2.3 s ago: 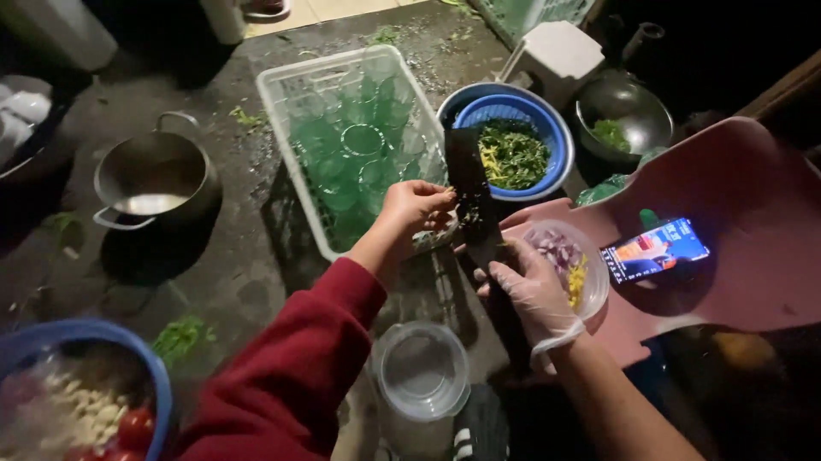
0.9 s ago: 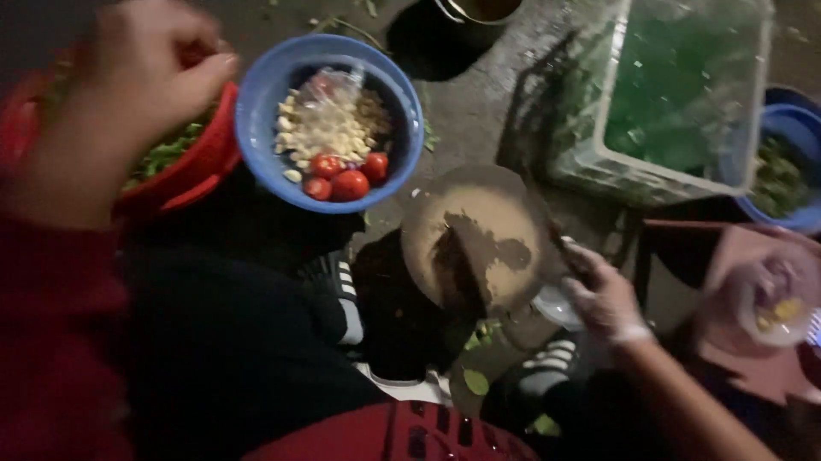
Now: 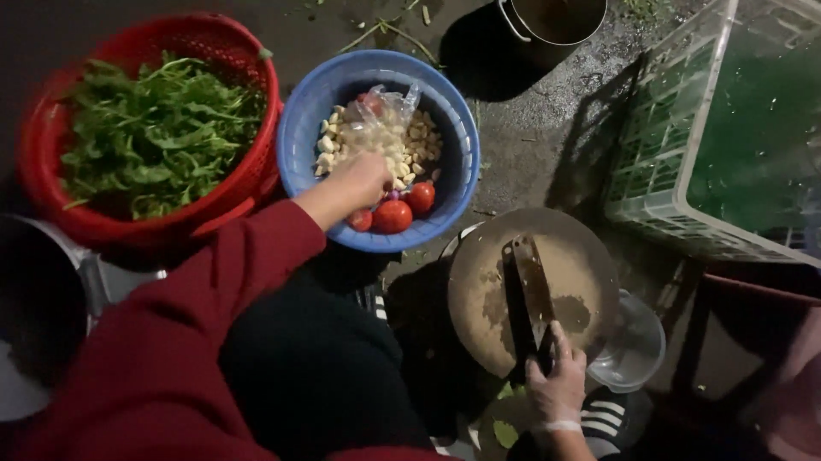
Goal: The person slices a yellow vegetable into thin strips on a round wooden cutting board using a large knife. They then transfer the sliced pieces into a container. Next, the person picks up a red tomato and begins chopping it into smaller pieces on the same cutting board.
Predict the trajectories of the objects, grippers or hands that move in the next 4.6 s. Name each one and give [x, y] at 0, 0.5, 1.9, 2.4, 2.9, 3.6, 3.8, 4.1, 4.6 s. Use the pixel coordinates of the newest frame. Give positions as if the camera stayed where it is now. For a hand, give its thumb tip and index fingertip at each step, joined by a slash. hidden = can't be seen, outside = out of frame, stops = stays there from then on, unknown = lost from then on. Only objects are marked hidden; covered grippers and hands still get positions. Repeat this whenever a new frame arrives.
large kitchen knife: [535, 288] [533, 287] [532, 289] [531, 287] [533, 288] [526, 287] [528, 287] [559, 305] [602, 315]
clear plastic bag: [377, 131] [375, 129] [331, 156] [347, 126] stops
red tomato piece: [361, 219] [361, 219] [361, 219] [361, 219] [361, 219] [358, 220] [361, 217] [365, 186] [525, 278]
left hand: [374, 187]/[386, 189] [382, 191]/[386, 186] [322, 143]/[313, 120] [311, 113]/[313, 99] [367, 223]/[369, 207] [358, 222]/[362, 202] [359, 221]/[355, 202] [365, 205]/[356, 187] [536, 288]/[528, 263]
right hand: [533, 362]/[556, 321] [531, 364]/[556, 324] [532, 364]/[557, 325] [531, 364]/[556, 325] [533, 364]/[556, 325] [519, 375]/[541, 331] [519, 376]/[544, 329] [546, 376]/[562, 341] [579, 375]/[595, 344]

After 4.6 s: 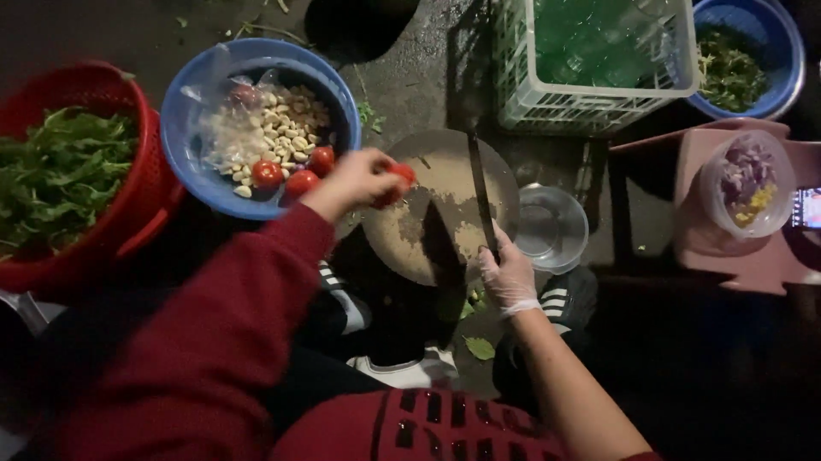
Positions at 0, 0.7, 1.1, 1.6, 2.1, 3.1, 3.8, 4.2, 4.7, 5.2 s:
large kitchen knife: [482, 192] [443, 222] [434, 198] [438, 217] [423, 196] [419, 190] [423, 195] [427, 201] [410, 201] [492, 200]
red tomato piece: [396, 179] [431, 195] [430, 188] [427, 192] [424, 194] [422, 186] [422, 184] [423, 185] [422, 187] [442, 188]
left hand: [405, 183]/[400, 168] [417, 202]/[418, 197] [420, 196]/[418, 198] [412, 196]/[414, 187] [408, 199]/[411, 191] [395, 194]/[400, 189] [400, 192]/[403, 190] [400, 189]/[400, 190] [398, 194]/[398, 193] [430, 198]/[452, 183]
right hand: [481, 249]/[488, 219] [479, 288]/[471, 247] [463, 256]/[458, 229] [466, 278]/[466, 255] [448, 257]/[447, 237] [438, 253]/[445, 236] [438, 258]/[446, 240] [442, 270]/[448, 250] [438, 256]/[437, 232] [482, 255]/[488, 250]

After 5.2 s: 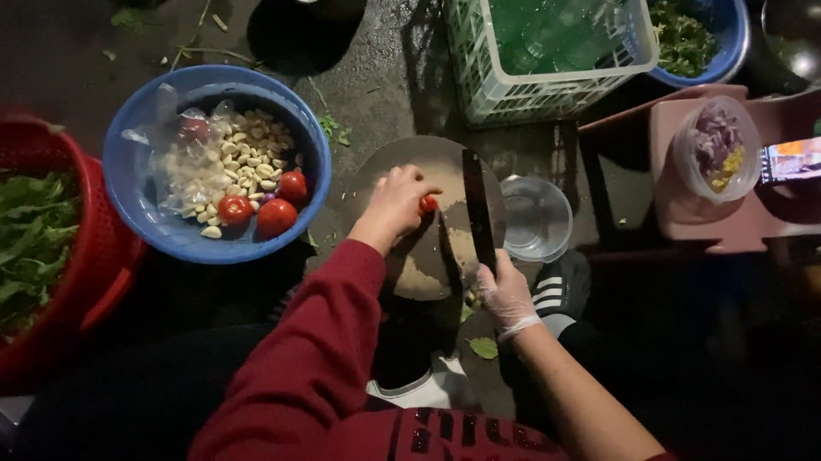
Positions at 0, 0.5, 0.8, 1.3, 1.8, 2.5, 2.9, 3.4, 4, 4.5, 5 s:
large kitchen knife: [478, 207] [449, 211] [442, 215] [447, 220] [431, 212] [431, 206] [423, 204] [426, 208] [418, 222] [419, 226] [428, 218]
left hand: [414, 213]/[435, 195] [423, 206]/[421, 199] [423, 204]/[425, 209] [421, 208]/[422, 202] [416, 207]/[420, 204] [412, 208]/[411, 204] [406, 208]/[409, 208] [396, 208]/[398, 207] [398, 214]/[386, 196] [393, 226]/[394, 205] [389, 220]/[393, 217]
right hand: [478, 266]/[483, 258] [459, 273]/[470, 267] [461, 281]/[467, 261] [466, 285]/[472, 267] [450, 277]/[458, 257] [450, 268]/[458, 255] [443, 275]/[451, 255] [446, 278]/[454, 263] [442, 281]/[452, 269] [441, 286]/[452, 271] [447, 283]/[459, 267]

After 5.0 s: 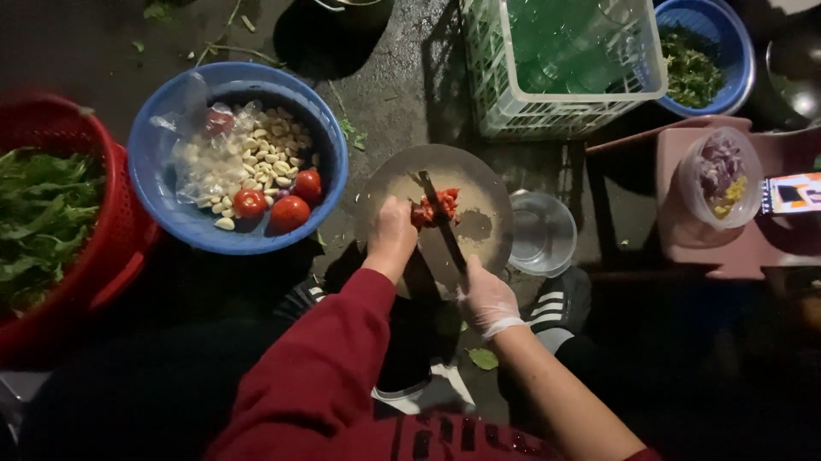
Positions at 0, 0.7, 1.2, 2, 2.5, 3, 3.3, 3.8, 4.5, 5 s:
large kitchen knife: [443, 223] [434, 224] [429, 225] [433, 223] [428, 218] [423, 216] [431, 221] [432, 220] [417, 231] [418, 242]
left hand: [403, 222]/[407, 220] [410, 222]/[413, 221] [408, 226]/[411, 227] [406, 220]/[411, 223] [407, 221]/[410, 223] [407, 222]/[411, 223] [403, 220]/[409, 224] [399, 228]/[403, 226] [350, 202]/[351, 198] [314, 182]/[303, 177]
right hand: [457, 287]/[470, 273] [448, 292]/[459, 270] [448, 293]/[457, 266] [450, 290]/[460, 273] [444, 281]/[453, 264] [440, 280]/[448, 263] [447, 292]/[457, 274] [447, 291]/[459, 265] [441, 290]/[446, 268] [448, 292]/[450, 280]

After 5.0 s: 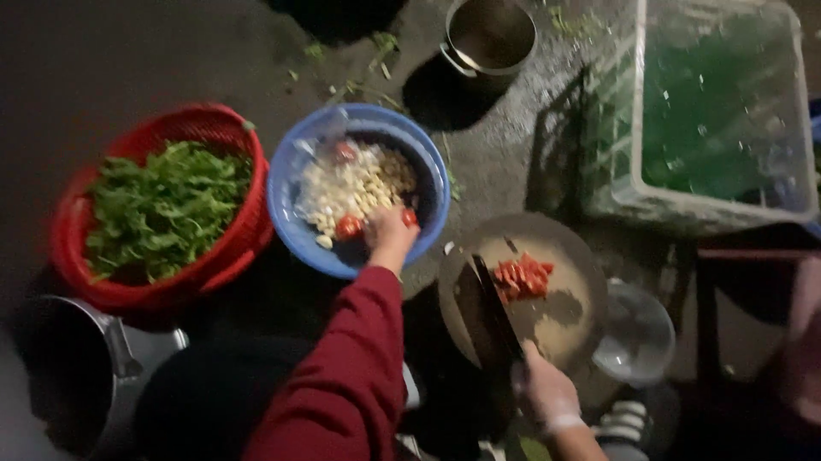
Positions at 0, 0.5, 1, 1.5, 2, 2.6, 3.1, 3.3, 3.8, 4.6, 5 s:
large kitchen knife: [498, 307] [523, 298] [515, 291] [496, 264] [537, 287] [534, 292] [524, 294] [524, 302] [514, 276] [516, 281] [509, 267]
red tomato: [408, 218] [419, 202] [492, 263] [502, 262] [510, 289] [510, 275] [499, 270] [512, 269] [514, 271] [508, 266] [508, 266]
left hand: [411, 224]/[402, 217] [421, 208]/[410, 194] [495, 271]/[483, 254] [490, 269]/[483, 259] [496, 313]/[483, 281] [497, 280]/[490, 268] [492, 265]/[488, 254] [501, 271]/[499, 260] [497, 270]/[494, 258] [486, 268]/[488, 257] [483, 269]/[483, 259]
right hand: [518, 369]/[522, 356] [533, 360]/[541, 361] [521, 374]/[537, 340] [511, 336]/[515, 311] [537, 356]/[549, 339] [529, 362]/[544, 348] [525, 370]/[544, 342] [536, 375]/[545, 347] [529, 340]/[529, 320] [522, 358]/[530, 326] [515, 339]/[524, 317]

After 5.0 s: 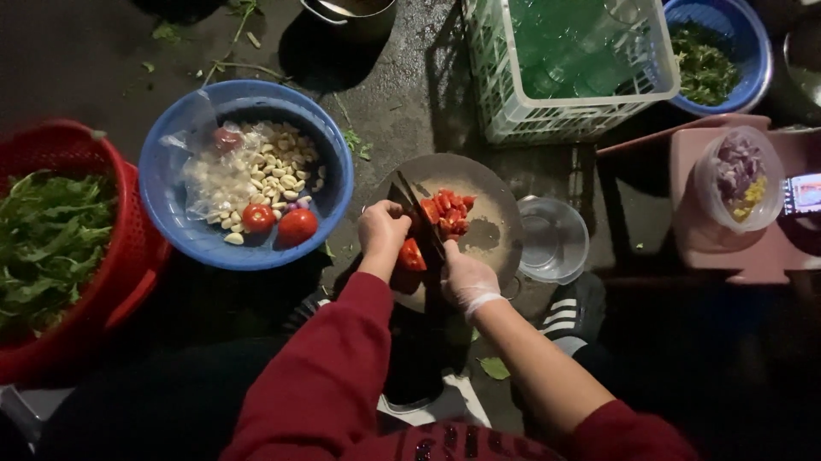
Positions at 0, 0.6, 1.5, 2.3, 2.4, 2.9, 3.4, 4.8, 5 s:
large kitchen knife: [422, 214] [413, 222] [456, 228] [454, 225] [451, 228] [452, 228] [425, 217] [444, 240] [436, 227]
red tomato: [423, 214] [424, 214] [429, 210] [433, 211] [432, 212] [434, 220] [437, 221] [435, 223] [441, 219]
left hand: [402, 223]/[400, 213] [397, 224]/[397, 216] [422, 230]/[417, 200] [429, 222]/[428, 197] [429, 224]/[426, 201] [421, 235]/[419, 213] [419, 236]/[418, 226] stops
right hand: [444, 280]/[448, 257] [440, 280]/[441, 255] [469, 291]/[478, 276] [463, 287]/[472, 275] [460, 286]/[469, 278] [465, 299]/[476, 281] [448, 277]/[452, 254] [463, 306]/[472, 280] [455, 299]/[462, 272]

